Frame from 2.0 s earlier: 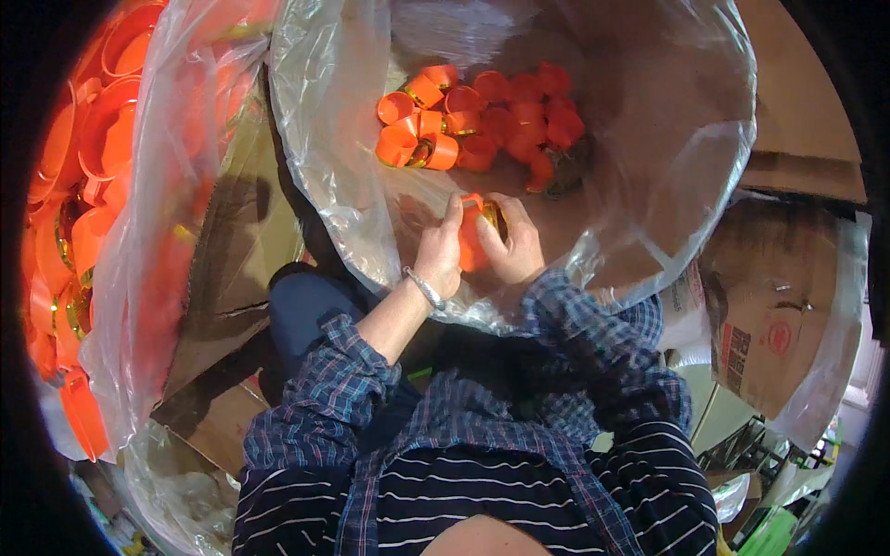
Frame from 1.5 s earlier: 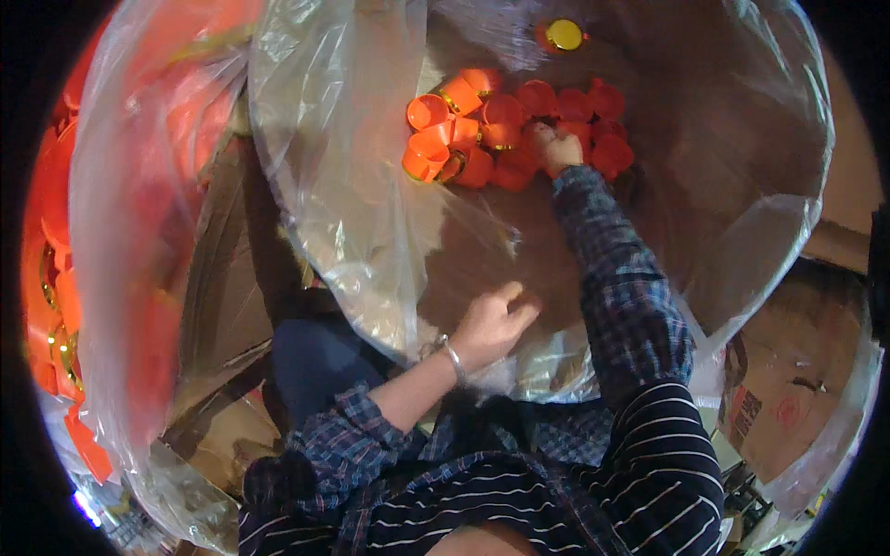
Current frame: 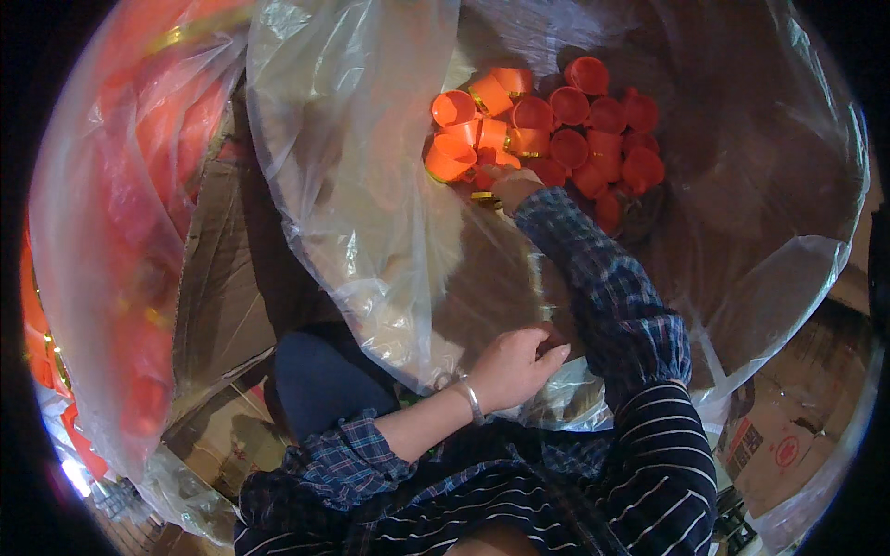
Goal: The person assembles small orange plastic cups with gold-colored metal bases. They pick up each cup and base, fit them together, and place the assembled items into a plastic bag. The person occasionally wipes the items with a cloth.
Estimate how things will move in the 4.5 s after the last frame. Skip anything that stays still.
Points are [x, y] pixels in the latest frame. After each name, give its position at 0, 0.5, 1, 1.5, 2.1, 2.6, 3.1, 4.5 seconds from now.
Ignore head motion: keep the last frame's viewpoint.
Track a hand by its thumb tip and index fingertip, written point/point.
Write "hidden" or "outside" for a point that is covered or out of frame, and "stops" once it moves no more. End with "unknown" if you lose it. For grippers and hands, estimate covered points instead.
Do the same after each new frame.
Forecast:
orange plastic cup: [485, 177] [532, 264] [560, 356] [535, 406] [521, 282] [524, 276] [515, 287] [497, 241]
gold metal base: [485, 197] [588, 253] [618, 325] [604, 307] [545, 279] [547, 269] [539, 279] [519, 247]
gold metal base: hidden [584, 297] [634, 299] [577, 314] [476, 239] [475, 235] [485, 244] [459, 231]
left hand: [559, 351]/[551, 345] [547, 285]/[510, 223] [569, 307]/[558, 312] [575, 331]/[586, 318] [486, 236]/[501, 238] [489, 237]/[500, 244] [494, 234]/[507, 233] [459, 220]/[488, 223]
right hand: [503, 202]/[500, 191] [604, 302]/[580, 263] [648, 342]/[625, 296] [597, 352]/[591, 304] [581, 267]/[571, 259] [587, 262]/[570, 255] [518, 326]/[549, 270] [491, 292]/[532, 235]

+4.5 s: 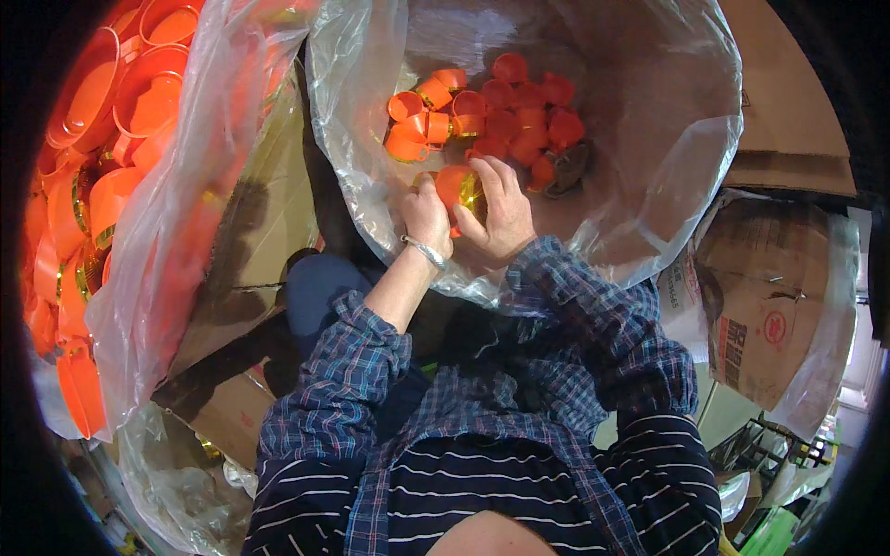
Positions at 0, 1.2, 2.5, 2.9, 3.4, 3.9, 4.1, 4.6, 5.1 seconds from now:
orange plastic cup: [453, 192] [421, 75] stops
gold metal base: [471, 193] [410, 69] stops
orange plastic cup: hidden [506, 165] [481, 201] [488, 203] [501, 187] [475, 195] [470, 179] [452, 195] [443, 148]
gold metal base: [423, 182] [488, 179] [499, 199] [505, 200] [498, 201] [492, 202] [505, 165] [480, 194] [386, 131]
left hand: [421, 171]/[444, 174] [480, 191]/[480, 188] [483, 181]/[468, 182] [485, 178]/[475, 179] [499, 187]/[501, 186] [466, 170]/[481, 174] [462, 154]/[472, 154] [441, 155]/[465, 158] [457, 157]/[439, 142]
right hand: [454, 208]/[475, 159] [504, 160]/[509, 159] [510, 168]/[503, 167] [485, 198]/[504, 172] [521, 175]/[509, 166] [487, 197]/[498, 170] [492, 159]/[494, 148] [465, 209]/[478, 157] [553, 180]/[561, 164]

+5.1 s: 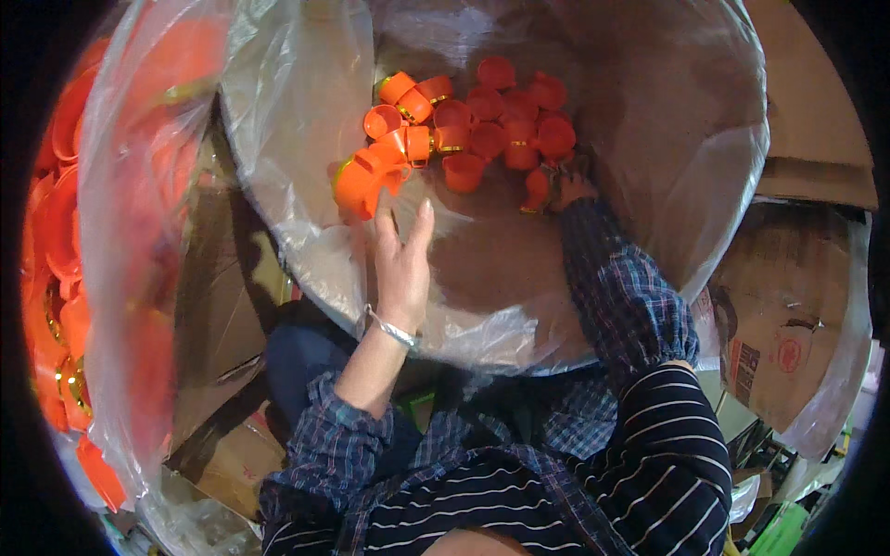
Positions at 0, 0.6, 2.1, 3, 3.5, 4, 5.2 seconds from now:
olive-tan wiping cloth: [570, 175] [437, 230] [474, 267] [477, 316] [494, 329] [484, 340] [483, 341]
orange plastic cup: hidden hidden [490, 194] [499, 218] [517, 231] [522, 232] [510, 252]
gold metal base: hidden hidden [494, 175] [529, 218] [535, 241] [540, 264] [515, 293]
left hand: [425, 206]/[408, 182] [465, 246]/[443, 213] [456, 244]/[453, 221] [461, 231]/[470, 229] [517, 265]/[514, 257] [529, 290]/[514, 238] [522, 310]/[504, 257]
right hand: [552, 190]/[561, 171] [487, 127]/[475, 141] [496, 174]/[499, 171] [516, 239]/[525, 193] [550, 225]/[521, 222] [541, 220]/[522, 218] [518, 252]/[512, 247]

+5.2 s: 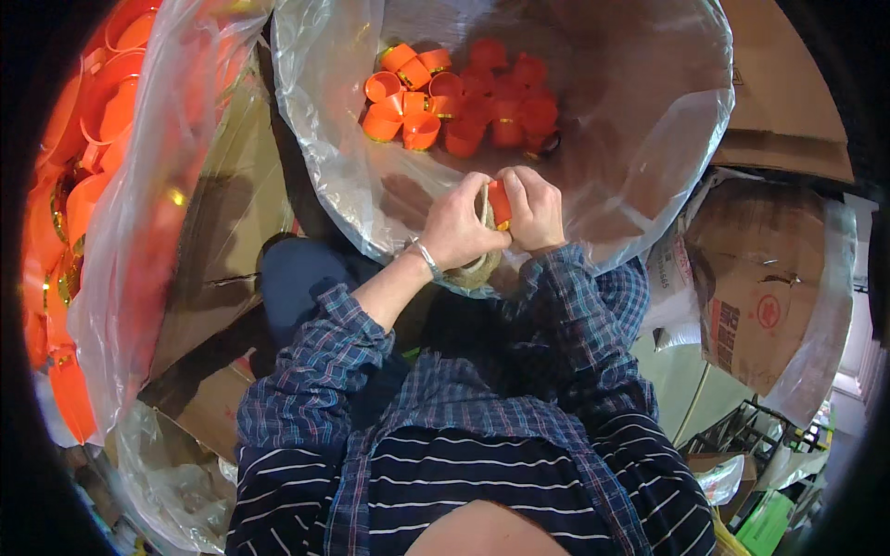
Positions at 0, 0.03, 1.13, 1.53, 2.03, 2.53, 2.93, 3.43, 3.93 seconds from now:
olive-tan wiping cloth: [476, 261] [477, 261] [473, 258] [477, 245] [464, 244] [477, 246] [484, 258] stops
orange plastic cup: [498, 202] [500, 200] [498, 195] [492, 172] [471, 175] [435, 43] stops
gold metal base: [503, 225] [504, 225] [509, 216] [511, 188] [483, 193] [518, 54] [518, 54] hidden hidden
left hand: [512, 233]/[495, 185] [512, 234]/[495, 185] [515, 230]/[486, 183] [517, 206]/[475, 169] [452, 157]/[471, 161] [480, 178]/[473, 185] [490, 203]/[487, 208] [491, 211]/[488, 215] [492, 217]/[487, 220]
right hand: [508, 178]/[502, 178] [508, 178]/[503, 177] [533, 159]/[513, 162] [553, 146]/[524, 139] [487, 165]/[503, 145] [559, 61]/[548, 67] [526, 137]/[531, 131] [515, 109]/[521, 100] [502, 139]/[498, 124]

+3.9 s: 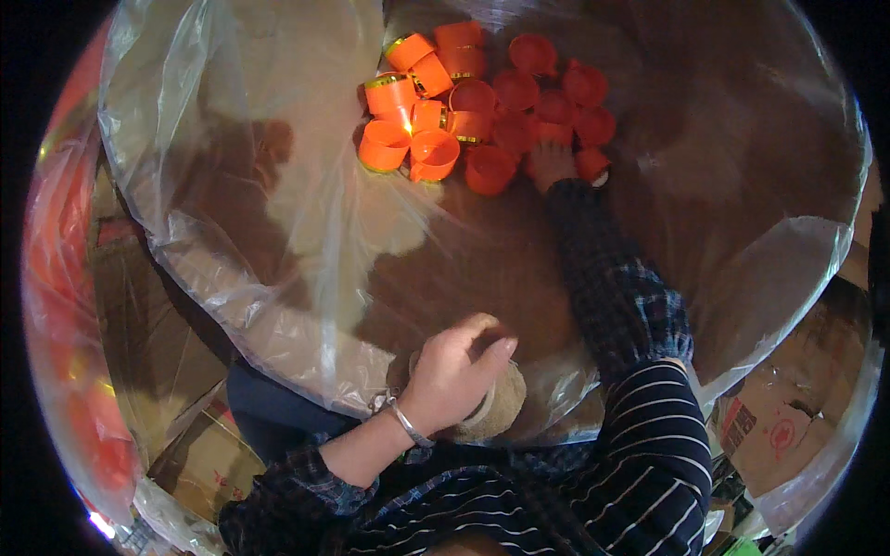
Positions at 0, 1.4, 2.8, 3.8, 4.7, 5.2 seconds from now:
olive-tan wiping cloth: [487, 400] [489, 386] [484, 354] [475, 398] stops
orange plastic cup: hidden [488, 285] [471, 254] [509, 310] [495, 317] [493, 309]
gold metal base: hidden hidden [560, 182] [555, 283] [532, 332] [537, 317]
left hand: [507, 344]/[501, 336] [492, 307]/[488, 291] [442, 263]/[464, 255] [497, 304]/[520, 301] [489, 295]/[526, 298] [486, 292]/[519, 298]
right hand: [539, 165]/[536, 145] [581, 154]/[589, 157] [571, 178]/[574, 166] [556, 295]/[548, 252] [520, 335]/[556, 288] [524, 319]/[553, 265]

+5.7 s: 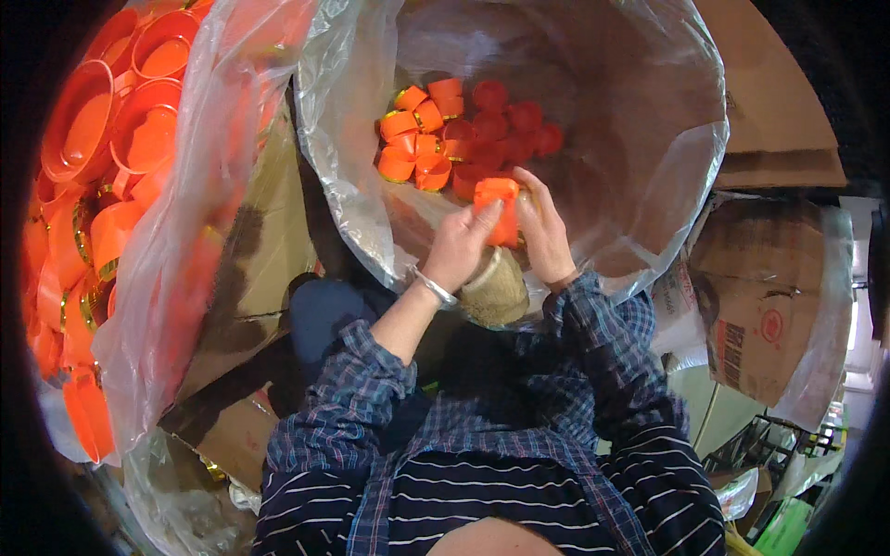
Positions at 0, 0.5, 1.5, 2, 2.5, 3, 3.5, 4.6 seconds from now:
olive-tan wiping cloth: [494, 288] [496, 293] [503, 287] [501, 296] [497, 296] [502, 298] [484, 319] [492, 296]
orange plastic cup: hidden hidden [503, 189] [503, 189] [502, 181] [523, 206] [514, 260] [499, 234]
gold metal base: hidden hidden hidden hidden [506, 203] [573, 246] [594, 243] [531, 233]
gold metal base: hidden hidden hidden hidden hidden [556, 251] [579, 242] [481, 201]
left hand: [490, 207]/[503, 212] [491, 208]/[508, 215] [496, 250]/[497, 251] [502, 256]/[501, 258] [497, 245]/[498, 248] [505, 226]/[507, 203] [498, 220]/[512, 227] [471, 207]/[479, 197]
right hand: [518, 206]/[514, 183] [518, 209]/[521, 186] [525, 180]/[532, 171] [536, 173]/[543, 164] [501, 199]/[503, 189] [583, 236]/[548, 220] [606, 239]/[581, 224] [541, 225]/[546, 199]

